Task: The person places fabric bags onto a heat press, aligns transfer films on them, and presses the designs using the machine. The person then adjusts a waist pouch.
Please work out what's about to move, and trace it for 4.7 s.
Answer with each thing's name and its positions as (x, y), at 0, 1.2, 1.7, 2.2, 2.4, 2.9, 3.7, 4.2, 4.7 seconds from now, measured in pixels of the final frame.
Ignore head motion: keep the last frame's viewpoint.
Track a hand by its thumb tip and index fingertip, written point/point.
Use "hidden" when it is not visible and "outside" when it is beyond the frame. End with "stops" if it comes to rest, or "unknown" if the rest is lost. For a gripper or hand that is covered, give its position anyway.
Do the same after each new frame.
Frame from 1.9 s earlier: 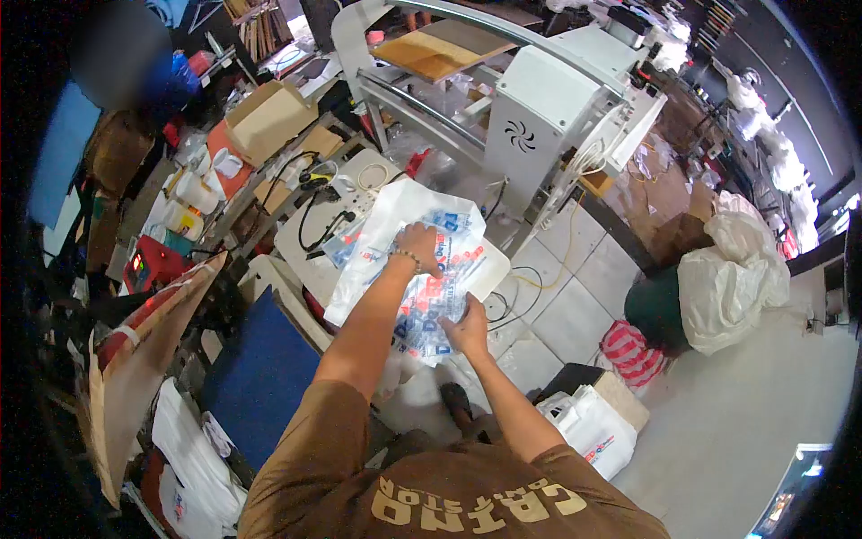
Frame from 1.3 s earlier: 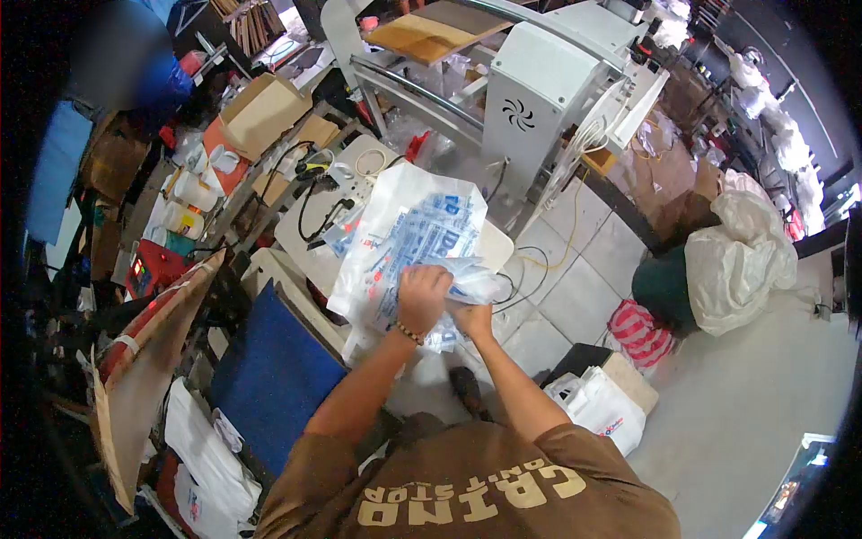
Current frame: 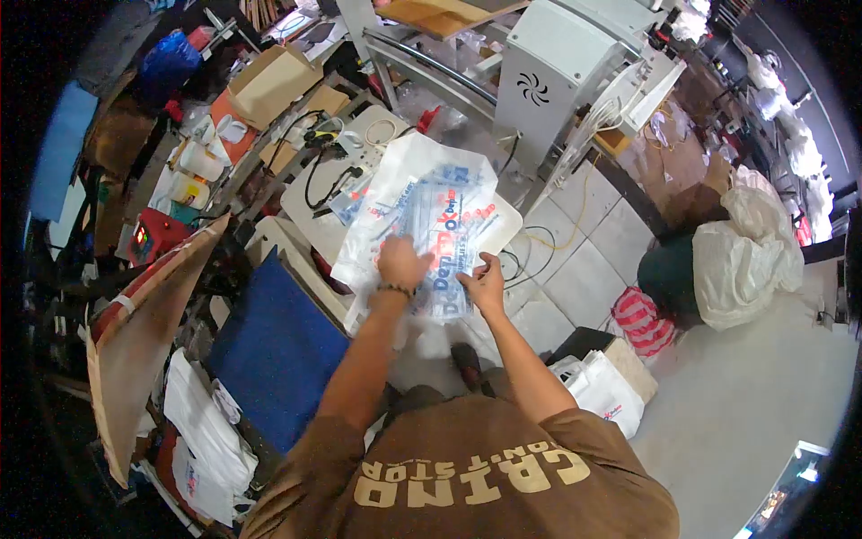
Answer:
bunch of printed transfer films: (439, 253) (477, 262) (505, 265) (495, 277) (489, 273) (513, 273) (495, 257) (488, 264) (483, 261)
left hand: (428, 256)/(408, 237) (440, 266)/(423, 237) (495, 296)/(500, 278) (428, 252)/(411, 236) (420, 245)/(409, 235) (509, 289)/(508, 278) (441, 250)/(410, 223) (430, 242)/(402, 215) (428, 242)/(402, 217)
right hand: (457, 274)/(482, 253) (487, 273)/(485, 257) (497, 285)/(490, 270) (505, 278)/(497, 263) (506, 274)/(499, 258) (515, 273)/(492, 254) (503, 261)/(501, 242) (502, 257)/(504, 240) (500, 254)/(508, 234)

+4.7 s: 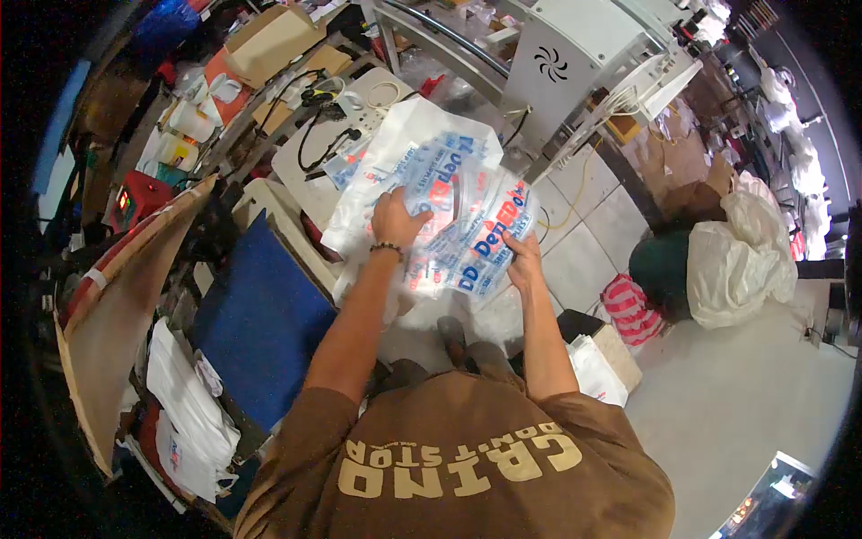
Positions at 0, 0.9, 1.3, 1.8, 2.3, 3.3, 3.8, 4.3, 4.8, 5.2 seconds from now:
bunch of printed transfer films: (482, 236) (430, 207) (422, 225) stops
white fabric tote bag: (189, 391) (189, 391) (187, 397) (187, 407) (177, 481) (272, 383) (280, 350) (279, 347) (289, 335) (290, 328)
printed logo transfer film: hidden hidden hidden hidden hidden (385, 264) (385, 264) (400, 229) (400, 235) (387, 236)
left hand: (427, 212)/(401, 184) (299, 383)/(298, 375) (214, 414)/(208, 417) (200, 438)/(197, 442) outside (217, 365)/(190, 353) (297, 374)/(265, 364) (295, 375)/(265, 368) (237, 360)/(221, 364) (223, 350)/(218, 354)
right hand: (502, 230)/(511, 210) (422, 196)/(406, 176) (377, 262)/(366, 245) (252, 389)/(247, 382) (212, 497)/(190, 493) (355, 411)/(356, 407) (362, 388)/(381, 391) (375, 261)/(380, 227) (387, 237)/(398, 232) (400, 227)/(405, 220)

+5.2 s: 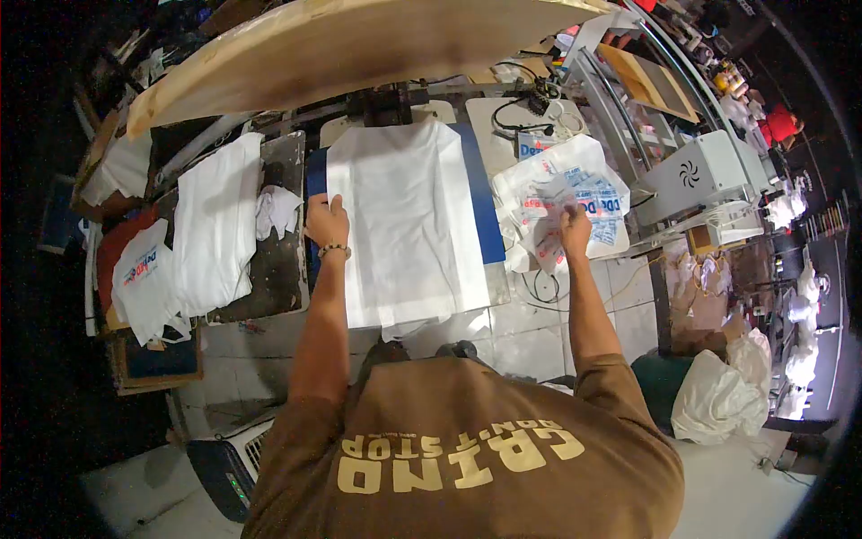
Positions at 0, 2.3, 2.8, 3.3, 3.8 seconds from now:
printed logo transfer film: (559, 205) (405, 213) hidden hidden hidden
heat press upper platen with handle: (364, 51) (381, 127) (413, 233) (399, 229) (404, 223)
right hand: (563, 207)/(566, 206) (407, 301)/(411, 295) (400, 402)/(392, 349) (405, 350)/(407, 313) (380, 363)/(413, 352)

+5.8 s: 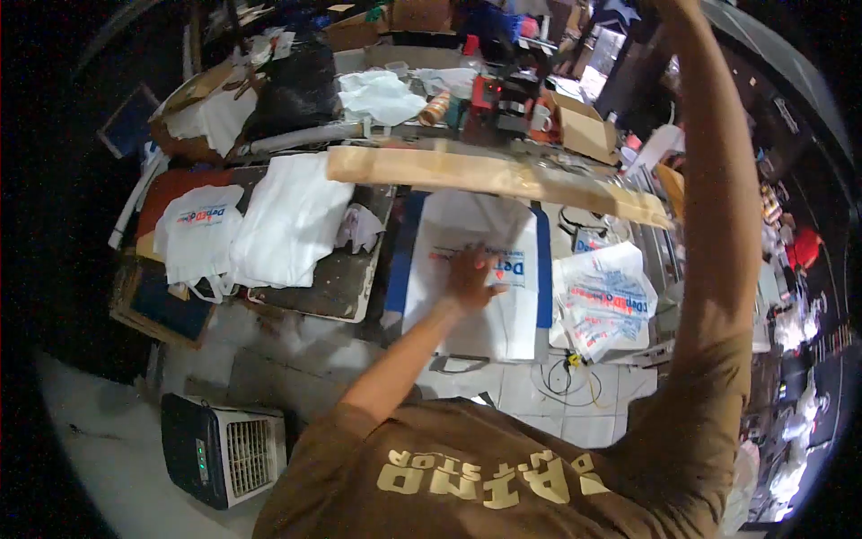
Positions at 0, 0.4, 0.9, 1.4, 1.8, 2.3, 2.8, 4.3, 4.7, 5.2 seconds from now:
white fabric tote bag: hidden (478, 272) (484, 274) (470, 267) (230, 187) (200, 231) stops
printed logo transfer film: hidden (478, 263) (482, 268) (470, 260) (231, 173) (187, 218) stops
heat press upper platen with handle: hidden (503, 154) (513, 145) (519, 144) (505, 122) stops
stack of white fabric bags: (290, 222) (290, 222) (290, 222) (290, 222) (290, 222) (290, 222) (290, 222) (279, 207) (265, 135) (190, 184)

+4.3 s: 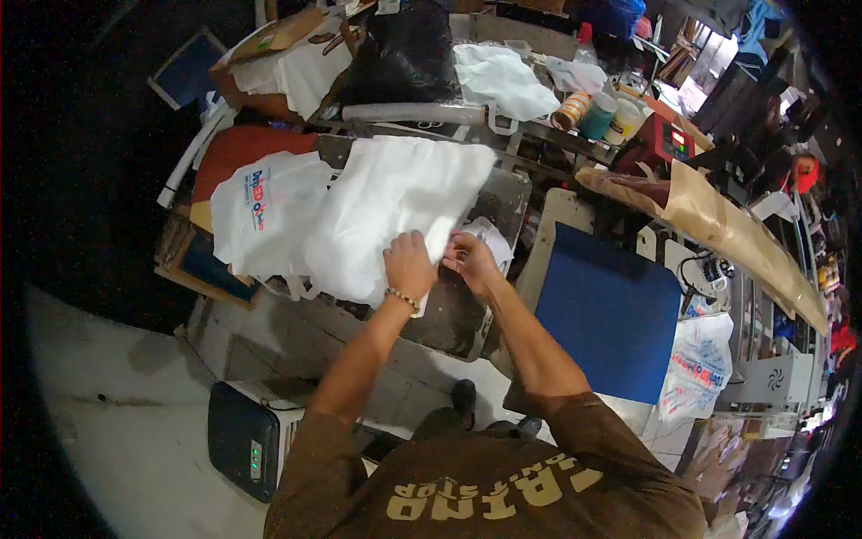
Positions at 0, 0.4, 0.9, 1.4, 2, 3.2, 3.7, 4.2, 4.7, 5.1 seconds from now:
stack of white fabric bags: (393, 216) (394, 129) (286, 215) (406, 232) stops
white fabric tote bag: hidden hidden hidden (406, 228) (402, 226) (595, 337) (596, 340) (602, 338) stops
left hand: (432, 262)/(412, 229) (321, 125)/(333, 97) (193, 136)/(253, 84) (398, 205)/(386, 184) (373, 260)/(347, 233) (587, 284)/(568, 265) (579, 283)/(567, 246) (591, 315)/(595, 278) unknown
right hand: (457, 232)/(448, 231) (475, 208)/(493, 169) (394, 259)/(376, 167) (425, 248)/(436, 228) (446, 235)/(444, 221) (597, 434)/(590, 439) (619, 404)/(637, 381) (605, 392)/(635, 360) (666, 373)/(676, 361) (670, 372)/(686, 366)

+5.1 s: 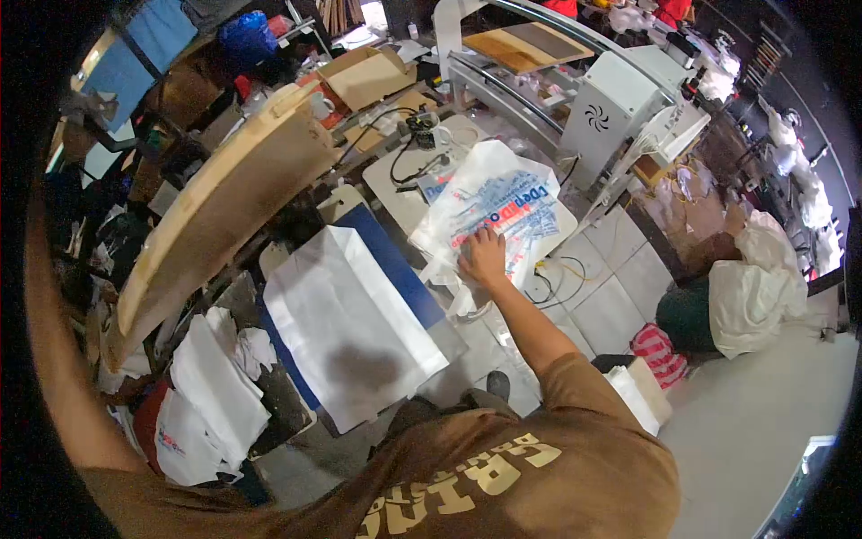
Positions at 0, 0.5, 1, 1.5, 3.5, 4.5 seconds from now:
heat press upper platen with handle: (222, 209) (222, 209) (222, 209) (222, 209) (236, 234) (228, 237)
right hand: (462, 257)/(471, 235) (484, 230)/(491, 236) (496, 221)/(505, 224) (497, 211)/(504, 208) (474, 235)/(498, 213) (481, 223)/(497, 208)

